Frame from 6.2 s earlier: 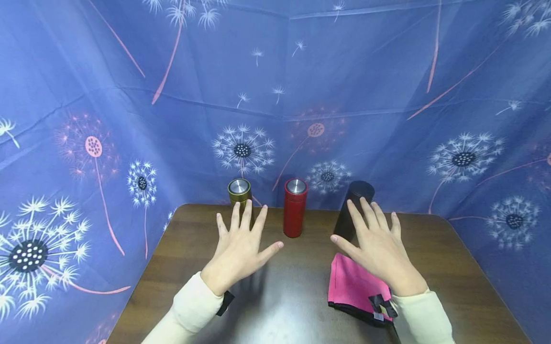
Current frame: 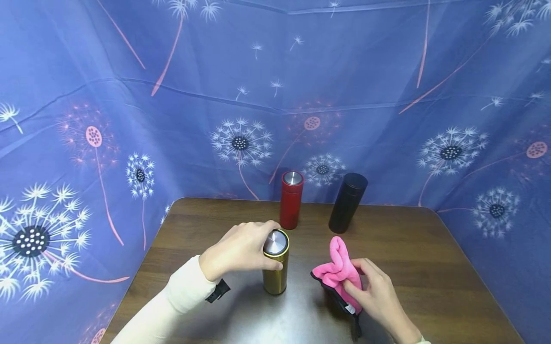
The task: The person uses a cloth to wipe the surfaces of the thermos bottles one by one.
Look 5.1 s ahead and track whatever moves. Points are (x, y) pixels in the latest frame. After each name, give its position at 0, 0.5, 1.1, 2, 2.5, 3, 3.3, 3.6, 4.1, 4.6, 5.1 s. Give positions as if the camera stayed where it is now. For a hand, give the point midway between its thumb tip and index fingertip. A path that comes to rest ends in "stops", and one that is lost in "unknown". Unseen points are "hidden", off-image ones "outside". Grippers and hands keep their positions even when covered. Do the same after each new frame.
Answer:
pink cloth with black trim: (339, 274) (320, 270) (304, 261) (298, 283) (299, 272) (301, 259) (299, 268) (295, 278) (294, 278) (298, 264) (300, 257)
gold thermos bottle: (275, 265) (284, 272) (283, 271) (289, 267) (285, 266) (283, 269) stops
left hand: (285, 250) (295, 262) (293, 260) (297, 257) (293, 251) stops
right hand: (351, 277) (333, 275) (314, 267) (308, 286) (309, 274) (309, 264) (306, 272) (304, 281) (303, 282) (306, 268) (307, 264)

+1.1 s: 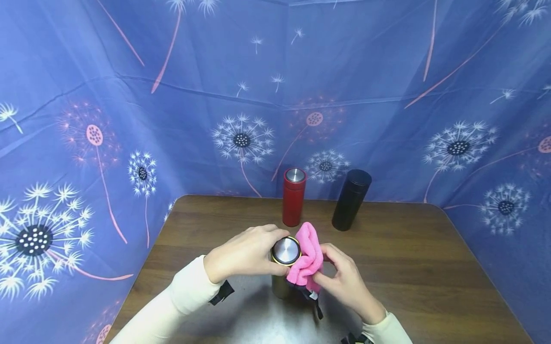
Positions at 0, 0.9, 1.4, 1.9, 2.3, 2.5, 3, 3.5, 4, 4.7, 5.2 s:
pink cloth with black trim: (307, 260) (301, 281) (301, 270) (303, 258) (301, 267) (297, 277) (296, 277) (300, 263) (302, 256) (298, 275) (297, 273)
right hand: (316, 266) (310, 284) (311, 273) (311, 263) (308, 271) (307, 280) (305, 280) (308, 267) (309, 263) (305, 279) (305, 277)

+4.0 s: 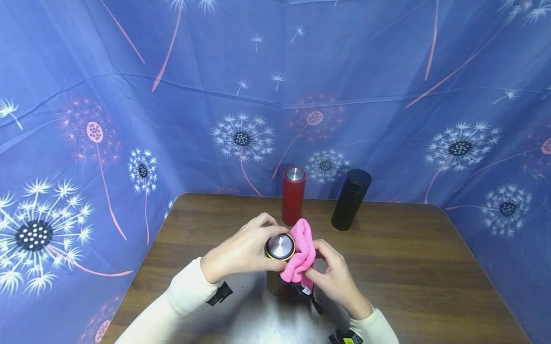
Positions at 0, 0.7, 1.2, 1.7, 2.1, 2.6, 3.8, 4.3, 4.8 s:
pink cloth with black trim: (300, 255) (297, 274) (296, 272) (301, 254) (302, 255) (299, 274) (301, 254) (299, 261) (297, 273)
right hand: (307, 262) (304, 278) (303, 276) (307, 259) (308, 263) (306, 278) (307, 259) (306, 265) (306, 275)

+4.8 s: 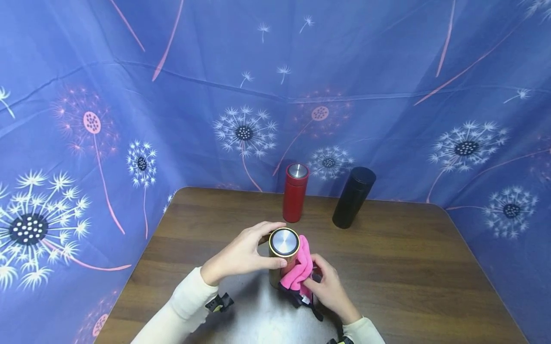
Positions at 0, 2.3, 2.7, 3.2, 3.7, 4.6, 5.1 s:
pink cloth with black trim: (299, 271) (276, 242) (286, 240) (276, 247) (274, 246) (304, 247) (325, 250)
gold thermos bottle: (282, 262) (278, 274) (277, 274) (276, 276) (275, 278) (278, 261) (277, 250)
left hand: (292, 246) (280, 251) (285, 252) (282, 254) (278, 252) (288, 256) (277, 239)
right hand: (307, 274) (281, 236) (293, 235) (285, 253) (280, 242) (318, 244) (340, 250)

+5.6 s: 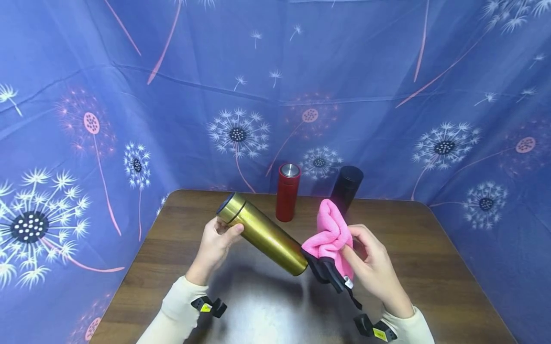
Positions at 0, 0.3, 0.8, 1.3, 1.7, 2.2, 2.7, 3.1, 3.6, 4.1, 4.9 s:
pink cloth with black trim: (330, 242) (332, 240) (312, 251) (302, 251) (313, 240) (308, 246) (308, 249) (318, 251) (328, 263) (328, 268) (327, 269)
gold thermos bottle: (264, 235) (261, 228) (260, 221) (258, 220) (258, 222) (256, 215) (257, 214) (249, 205) (246, 181) (250, 178) (241, 185)
left hand: (246, 222) (237, 214) (235, 211) (235, 214) (235, 216) (232, 213) (233, 215) (233, 204) (242, 173) (252, 166) (243, 174)
right hand: (346, 243) (349, 242) (323, 250) (322, 251) (329, 241) (320, 247) (322, 248) (335, 251) (345, 263) (346, 268) (343, 269)

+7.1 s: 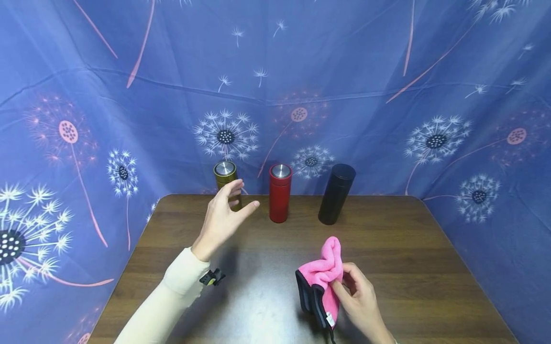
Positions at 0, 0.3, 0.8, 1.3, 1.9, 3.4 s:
pink cloth with black trim: (319, 280) (321, 281) (323, 283) (327, 286) (330, 281) (292, 259)
red thermos bottle: (279, 193) (279, 193) (279, 193) (282, 197) (271, 226) (272, 271)
left hand: (255, 192) (272, 171) (285, 171) (290, 178) (283, 206) (285, 256)
right hand: (338, 278) (339, 279) (341, 283) (345, 285) (349, 281) (305, 260)

